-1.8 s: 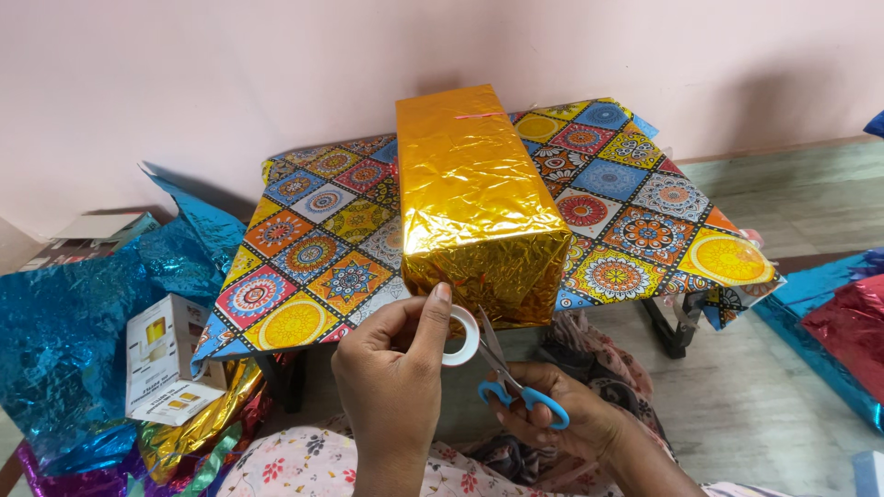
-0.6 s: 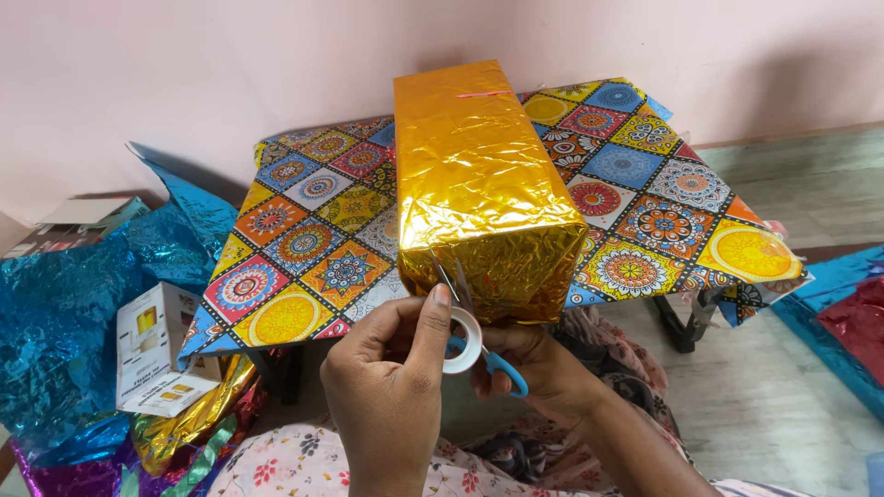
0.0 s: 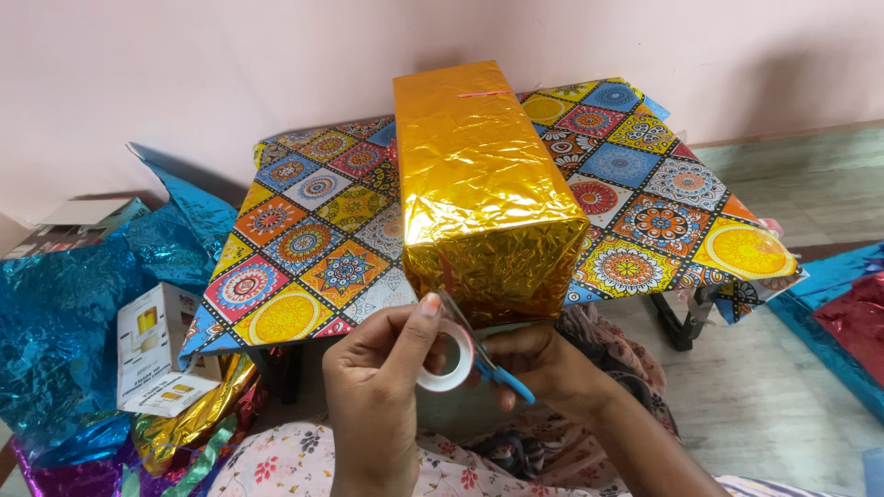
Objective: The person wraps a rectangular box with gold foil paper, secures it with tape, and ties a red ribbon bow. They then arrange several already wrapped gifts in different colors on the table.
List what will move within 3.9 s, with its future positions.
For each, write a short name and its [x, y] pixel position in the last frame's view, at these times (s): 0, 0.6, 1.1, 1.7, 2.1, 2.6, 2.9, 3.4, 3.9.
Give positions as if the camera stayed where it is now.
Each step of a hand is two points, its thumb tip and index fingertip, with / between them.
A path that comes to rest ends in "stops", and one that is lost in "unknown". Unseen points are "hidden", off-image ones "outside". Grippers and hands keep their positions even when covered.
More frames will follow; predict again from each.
blue-handled scissors: [483, 363] [689, 227] [616, 252] [640, 246] stops
small tape roll: [445, 355] [537, 406] [572, 413] [591, 391] [706, 352] [732, 293] [715, 294] [724, 308] [724, 308]
left hand: [429, 306]/[446, 318] [532, 356]/[543, 360] [574, 369]/[570, 360] [606, 376]/[587, 351] [719, 372]/[705, 317] [752, 295]/[733, 280] [739, 298]/[717, 290] [735, 342]/[732, 315] [418, 300]/[393, 273]
right hand: [496, 393]/[470, 360] [702, 255]/[705, 221] [642, 273]/[630, 258] [606, 356]/[595, 342] [722, 312]/[719, 283] [739, 255]/[735, 234] [721, 260]/[721, 217] [717, 232]/[746, 194] [490, 317]/[554, 212]

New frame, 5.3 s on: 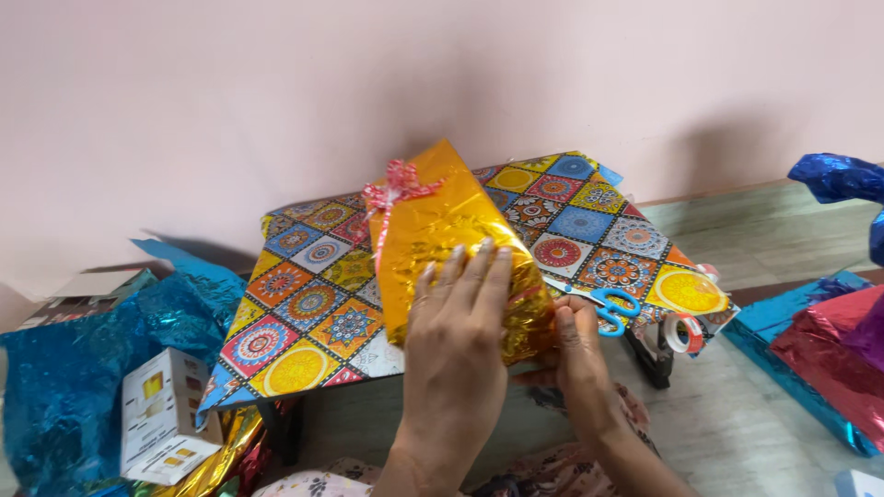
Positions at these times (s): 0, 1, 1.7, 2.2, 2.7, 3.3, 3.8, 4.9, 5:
gold foil wrapped box: [449, 248] [467, 273] [451, 255] [453, 248] [450, 233] [449, 227] [431, 225] [458, 221] [457, 223]
red ribbon bow: [398, 191] [410, 189] [410, 189] [410, 184] [422, 188] [420, 191] [405, 196] [409, 203] [408, 204]
left hand: [491, 315]/[501, 248] [366, 308]/[367, 287] [399, 327]/[405, 294] [404, 328]/[410, 295] [420, 315]/[422, 300] [422, 300]/[390, 278] [423, 288]/[417, 272] [492, 336]/[489, 300] [499, 341]/[488, 299]
right hand: [566, 310]/[548, 305] [581, 307]/[582, 268] [499, 319]/[501, 301] [471, 344]/[479, 327] [444, 346]/[446, 324] [448, 335]/[454, 321] [507, 340]/[515, 332] [562, 319]/[565, 308] [559, 322]/[561, 314]

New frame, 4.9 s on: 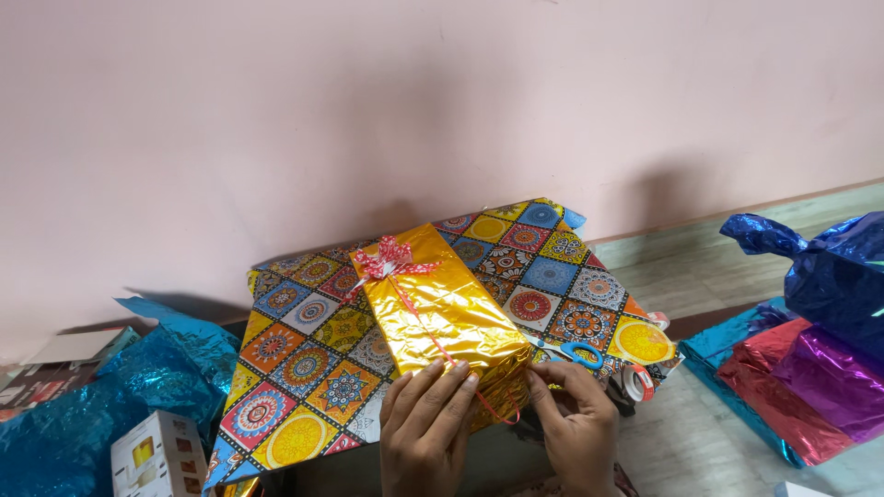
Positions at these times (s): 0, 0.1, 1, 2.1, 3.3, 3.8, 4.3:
left hand: [474, 405]/[471, 376] [480, 409]/[470, 375] [472, 397]/[470, 371] [469, 411]/[470, 373] [457, 414]/[441, 370] [456, 413]/[434, 363] [444, 458]/[441, 412]
right hand: [531, 379]/[532, 369] [528, 382]/[529, 374] [516, 389]/[538, 368] [527, 441]/[542, 428] outside/[540, 466] [526, 492]/[536, 458] [491, 453]/[502, 422]

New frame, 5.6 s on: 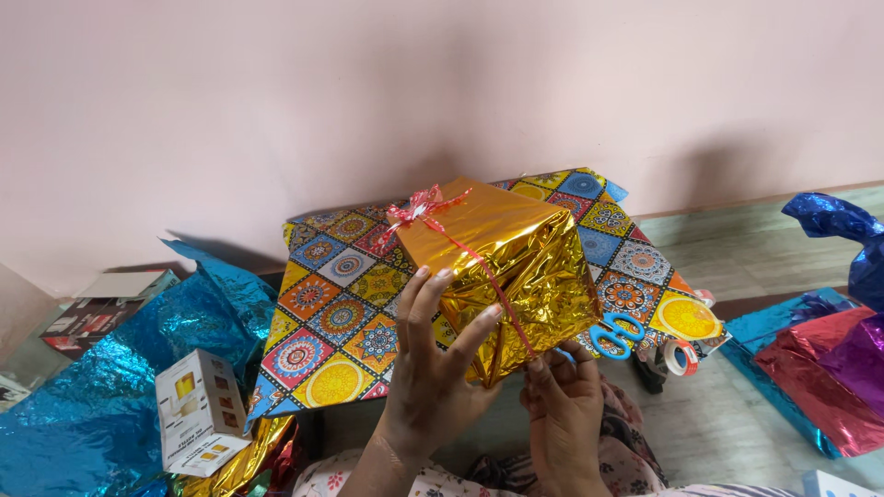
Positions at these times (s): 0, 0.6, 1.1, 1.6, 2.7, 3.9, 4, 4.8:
gold foil wrapped box: [500, 273] [485, 271] [483, 271] [479, 287] [471, 289] [477, 287] [482, 285] [525, 225]
blue-handled scissors: [612, 331] [612, 331] [612, 331] [592, 324] [729, 418] hidden hidden hidden
red ribbon bow: [420, 208] [413, 207] [412, 206] [433, 211] [433, 211] [433, 211] [442, 210] [489, 157]
left hand: [498, 364]/[493, 311] [500, 363]/[471, 298] [483, 366]/[477, 311] [444, 378]/[473, 355] [396, 299]/[412, 286] [418, 297]/[417, 280] [425, 297]/[427, 278] [481, 292]/[474, 258]
right hand: [540, 364]/[560, 343] [504, 368]/[538, 316] [568, 343]/[553, 330] [580, 332]/[593, 305] [715, 398]/[743, 401] [606, 277]/[578, 289] [554, 288]/[532, 301] [585, 294]/[577, 267]

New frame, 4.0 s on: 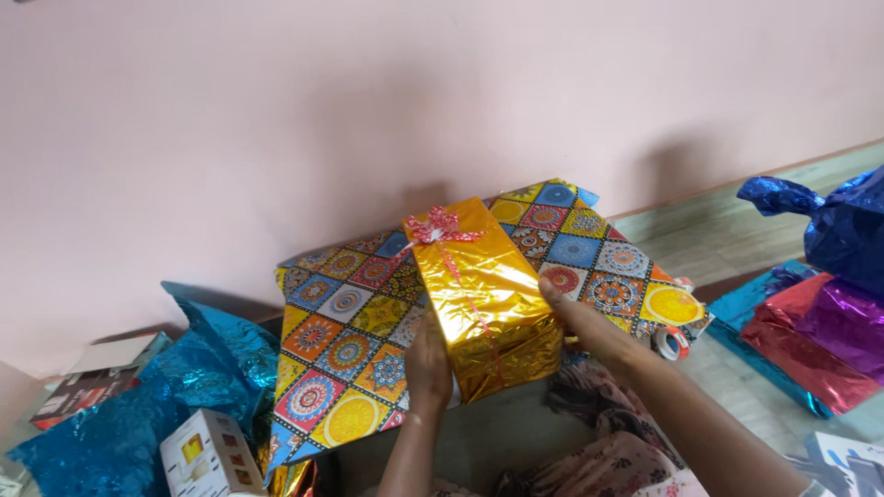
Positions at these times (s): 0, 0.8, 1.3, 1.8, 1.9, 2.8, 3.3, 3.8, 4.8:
gold foil wrapped box: [482, 297] [516, 234] [517, 224] [519, 230] [517, 233] [529, 228] [541, 227] [527, 220] [525, 217]
red ribbon bow: [437, 231] [474, 176] [483, 167] [482, 173] [479, 178] [476, 176] [473, 182] [462, 178] hidden
left hand: [431, 316]/[429, 298] [484, 303]/[471, 272] [488, 309]/[470, 269] [492, 321]/[468, 269] [496, 323]/[469, 271] [483, 306]/[473, 290] [529, 341]/[496, 289] [521, 326]/[489, 283] [502, 321]/[476, 296]
right hand: [552, 290]/[532, 307] [581, 292]/[569, 268] [581, 294]/[565, 271] [582, 301]/[576, 271] [582, 306]/[584, 268] [559, 336]/[590, 288] [545, 341]/[592, 288] [553, 336]/[588, 285] [528, 369]/[532, 329]

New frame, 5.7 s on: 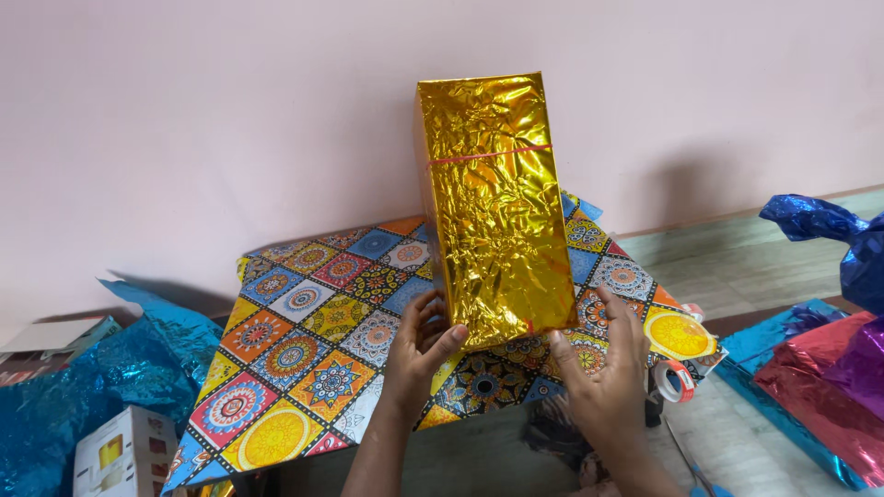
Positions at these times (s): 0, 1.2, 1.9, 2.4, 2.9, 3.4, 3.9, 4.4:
gold foil wrapped box: [495, 214] [497, 210] [468, 224] [476, 220] [484, 224] [486, 223] [462, 238] [460, 239]
red ribbon bow: hidden [561, 133] [519, 128] [534, 126] [562, 145] [538, 142] [456, 171] [431, 172]
left hand: [461, 328]/[443, 291] [462, 339]/[439, 297] [465, 350]/[415, 272] [449, 340]/[427, 267] [397, 314]/[437, 302] [385, 311]/[424, 296] [413, 321]/[397, 275] [446, 343]/[403, 272]
right hand: [558, 335]/[597, 291] [526, 369]/[549, 315] [482, 409]/[481, 355] [539, 346]/[568, 305] [501, 382]/[536, 335] [483, 402]/[502, 344] [475, 411]/[479, 353] [512, 379]/[542, 326]

